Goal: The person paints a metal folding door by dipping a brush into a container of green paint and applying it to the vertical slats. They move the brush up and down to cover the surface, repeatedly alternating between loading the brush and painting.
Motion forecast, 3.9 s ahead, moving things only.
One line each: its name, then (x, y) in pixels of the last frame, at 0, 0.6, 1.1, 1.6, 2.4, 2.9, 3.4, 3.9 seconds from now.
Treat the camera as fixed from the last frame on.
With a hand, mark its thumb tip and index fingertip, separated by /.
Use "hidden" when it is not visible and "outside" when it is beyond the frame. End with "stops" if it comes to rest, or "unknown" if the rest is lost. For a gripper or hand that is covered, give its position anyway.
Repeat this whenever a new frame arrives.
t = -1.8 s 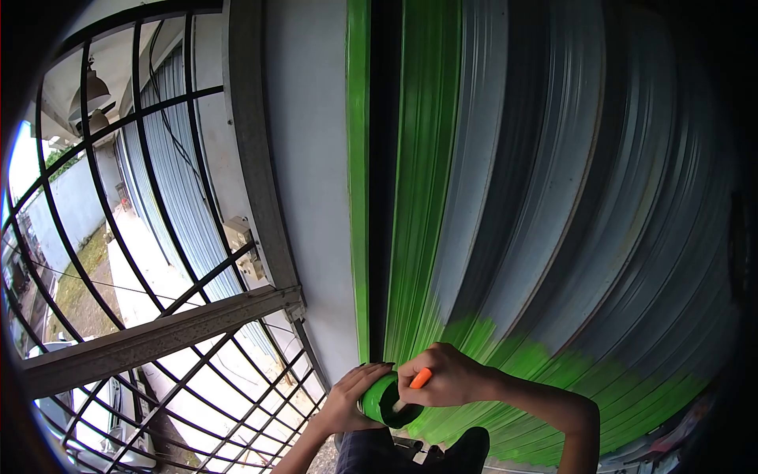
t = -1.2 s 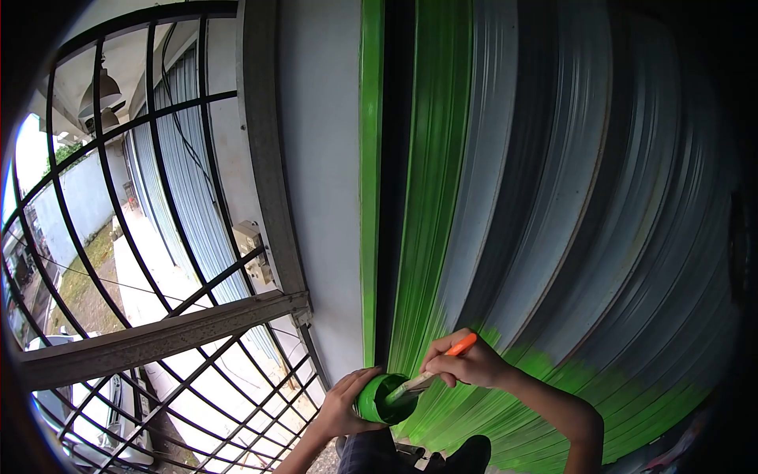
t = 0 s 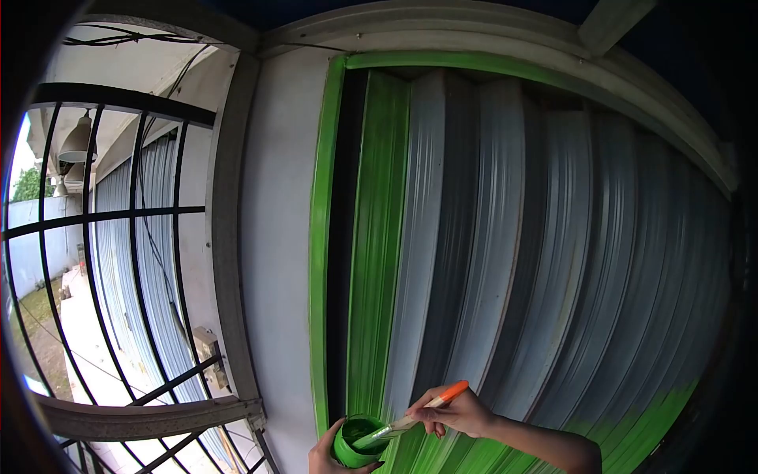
green paint container: (360, 441) (375, 427) (374, 451) (361, 460) outside outside outside outside
paintbrush with orange-tipped handle: (412, 418) (420, 403) (424, 433) (416, 438) (412, 463) outside outside (414, 466)
left hand: (378, 461)/(347, 421) (397, 449)/(363, 407) (394, 473)/(364, 432) outside/(345, 436) outside/(358, 454) unknown
right hand: (416, 412)/(408, 414) (415, 401)/(412, 402) (431, 429)/(423, 429) (426, 430)/(420, 433) (406, 461)/(406, 461) outside outside (411, 466)/(403, 465)

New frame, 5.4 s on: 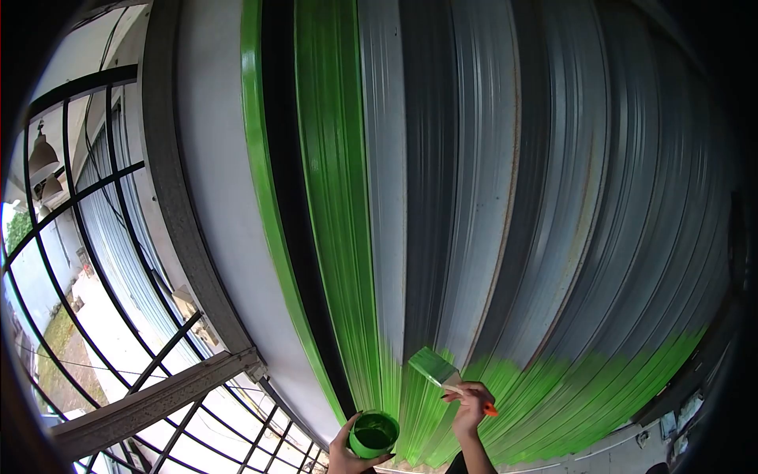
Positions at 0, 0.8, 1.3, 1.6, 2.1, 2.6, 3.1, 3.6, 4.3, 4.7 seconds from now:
green paint container: (373, 435) (385, 408) (373, 430) (378, 432) (368, 427) (347, 432) (342, 446) (330, 450) (332, 452) (341, 454)
paintbrush with orange-tipped handle: (454, 384) (437, 400) (430, 425) (435, 426) (415, 428) (354, 347) (353, 317) (365, 370) (369, 391) (361, 328)
left hand: (392, 456)/(364, 417) (403, 428)/(371, 388) (395, 452)/(363, 410) (400, 452)/(367, 410) (388, 444)/(353, 407) (369, 448)/(333, 416) (363, 463)/(327, 428) (353, 466)/(314, 432) (352, 469)/(316, 436) (358, 470)/(322, 436)
right hand: (468, 391)/(459, 388) (445, 392)/(434, 396) (441, 423)/(429, 423) (455, 427)/(440, 425) (418, 434)/(410, 433) (355, 351)/(362, 347) (344, 329)/(347, 327) (361, 373)/(362, 373) (363, 401)/(365, 399) (350, 340)/(354, 339)

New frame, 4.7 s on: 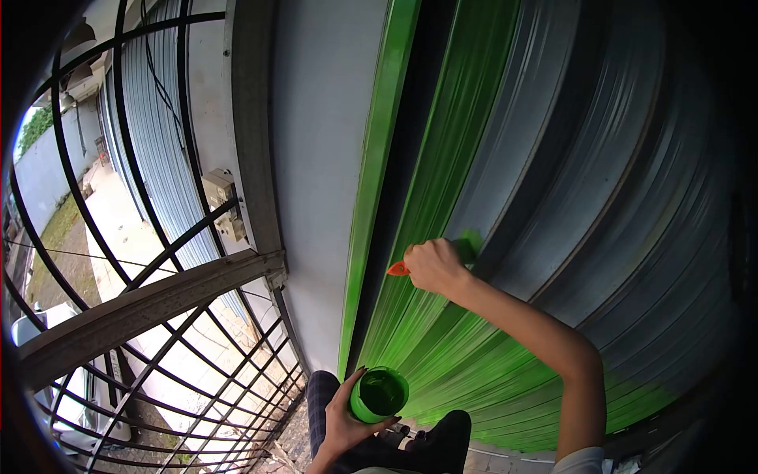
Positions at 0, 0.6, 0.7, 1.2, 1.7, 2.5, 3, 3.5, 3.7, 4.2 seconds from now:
paintbrush with orange-tipped handle: (434, 258) (412, 332) (419, 319) (431, 292) (436, 302) (402, 322) (432, 228) (395, 311) (418, 272) (425, 248)
right hand: (417, 267)/(422, 268) (401, 339)/(404, 338) (410, 324)/(413, 323) (418, 300)/(423, 298) (424, 303)/(431, 302) (394, 328)/(396, 328) (417, 237)/(421, 238) (388, 320)/(391, 318) (410, 278)/(415, 279) (412, 261)/(415, 262)

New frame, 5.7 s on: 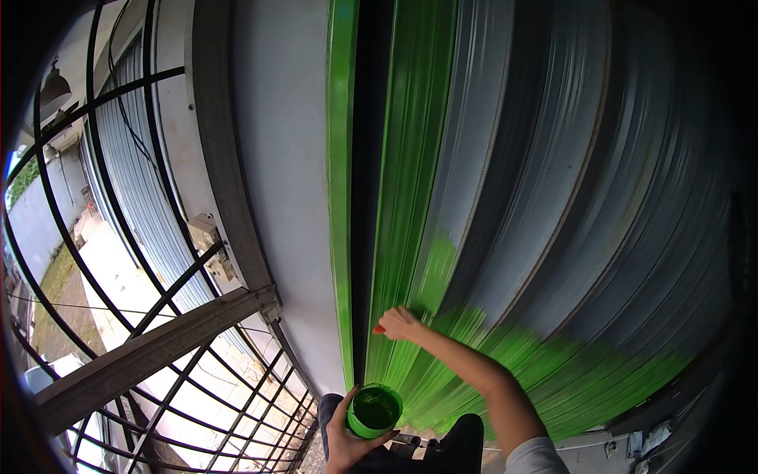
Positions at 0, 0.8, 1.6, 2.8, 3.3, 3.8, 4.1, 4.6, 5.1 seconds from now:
green paint container: (374, 412) (372, 410) (382, 411) (396, 413) (413, 406) (418, 415) stops
paintbrush with orange-tipped handle: (400, 322) (395, 337) (423, 354) (436, 354) (440, 352) (438, 347) (465, 304) (465, 301) (441, 330)
left hand: (393, 432)/(355, 390) (391, 431)/(353, 389) (399, 433)/(365, 391) (410, 435)/(382, 393) (430, 428)/(399, 380) (435, 438)/(404, 390) (434, 439)/(405, 391) (434, 438)/(403, 390) (428, 438)/(400, 392)
right hand: (389, 328)/(395, 327) (388, 346)/(391, 345) (419, 365)/(425, 359) (432, 363)/(432, 357) (432, 358)/(436, 352) (434, 351)/(435, 348) (460, 311)/(462, 304) (459, 304)/(460, 300) (434, 335)/(439, 335)

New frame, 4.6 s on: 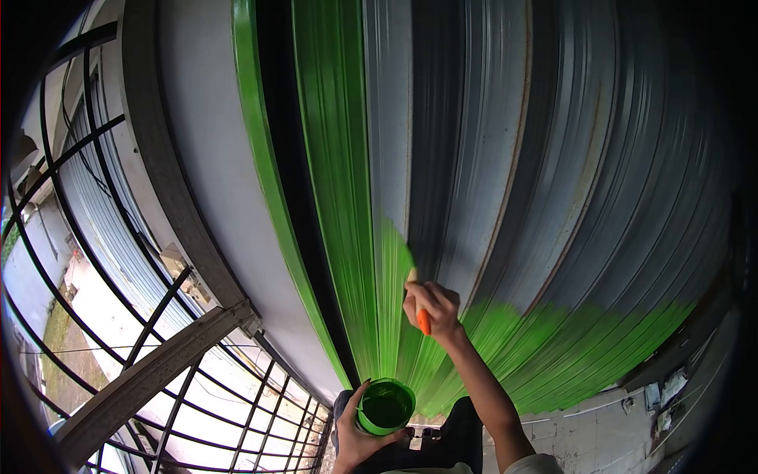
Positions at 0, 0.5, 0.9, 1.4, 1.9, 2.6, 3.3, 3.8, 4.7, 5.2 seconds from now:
green paint container: (385, 406) (384, 407) (384, 409) (385, 409) (385, 410) (385, 411) (383, 410) (381, 410) (345, 401) (360, 391)
paintbrush with orange-tipped handle: (416, 288) (405, 320) (406, 321) (416, 277) (414, 299) (415, 311) (408, 318) (405, 342) (416, 340) (447, 380)
right hand: (411, 292)/(410, 287) (399, 325)/(404, 325) (403, 329)/(403, 324) (414, 284)/(413, 270) (412, 302)/(413, 296) (413, 312)/(412, 309) (405, 323)/(406, 320) (399, 351)/(401, 344) (411, 343)/(409, 338) (460, 377)/(448, 376)

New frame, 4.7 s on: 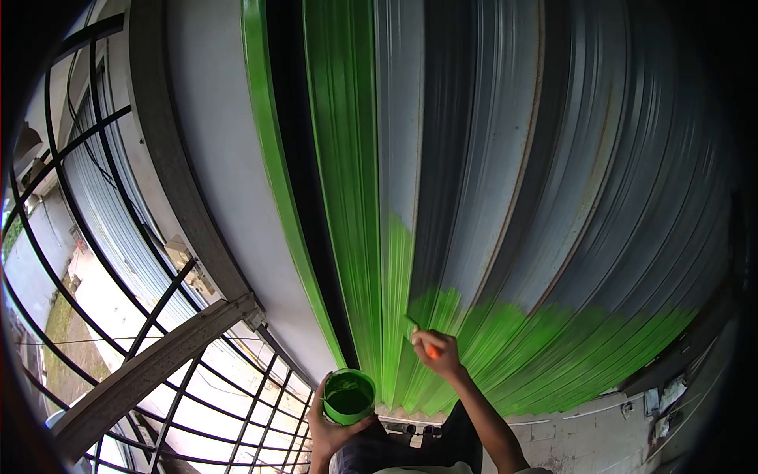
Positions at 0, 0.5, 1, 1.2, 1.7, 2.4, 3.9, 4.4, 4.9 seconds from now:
green paint container: (348, 397) (364, 387) (363, 382) (366, 384) (385, 401) (373, 381) (371, 382) (356, 378) (357, 386)
paintbrush with orange-tipped handle: (420, 337) (452, 378) (428, 383) (426, 381) (402, 386) (414, 371) (418, 351) (385, 278) (374, 246)
left hand: (372, 419)/(332, 378) (374, 404)/(345, 364) (362, 395)/(349, 359) (369, 400)/(347, 359) (390, 417)/(370, 375) (391, 401)/(352, 357) (392, 398)/(352, 360) (378, 396)/(335, 361) (378, 404)/(337, 366)
right hand: (415, 340)/(414, 335) (465, 376)/(453, 374) (428, 382)/(419, 379) (421, 376)/(412, 377) (384, 386)/(399, 389) (402, 369)/(403, 371) (423, 342)/(413, 347) (375, 285)/(381, 283) (368, 244)/(373, 246)

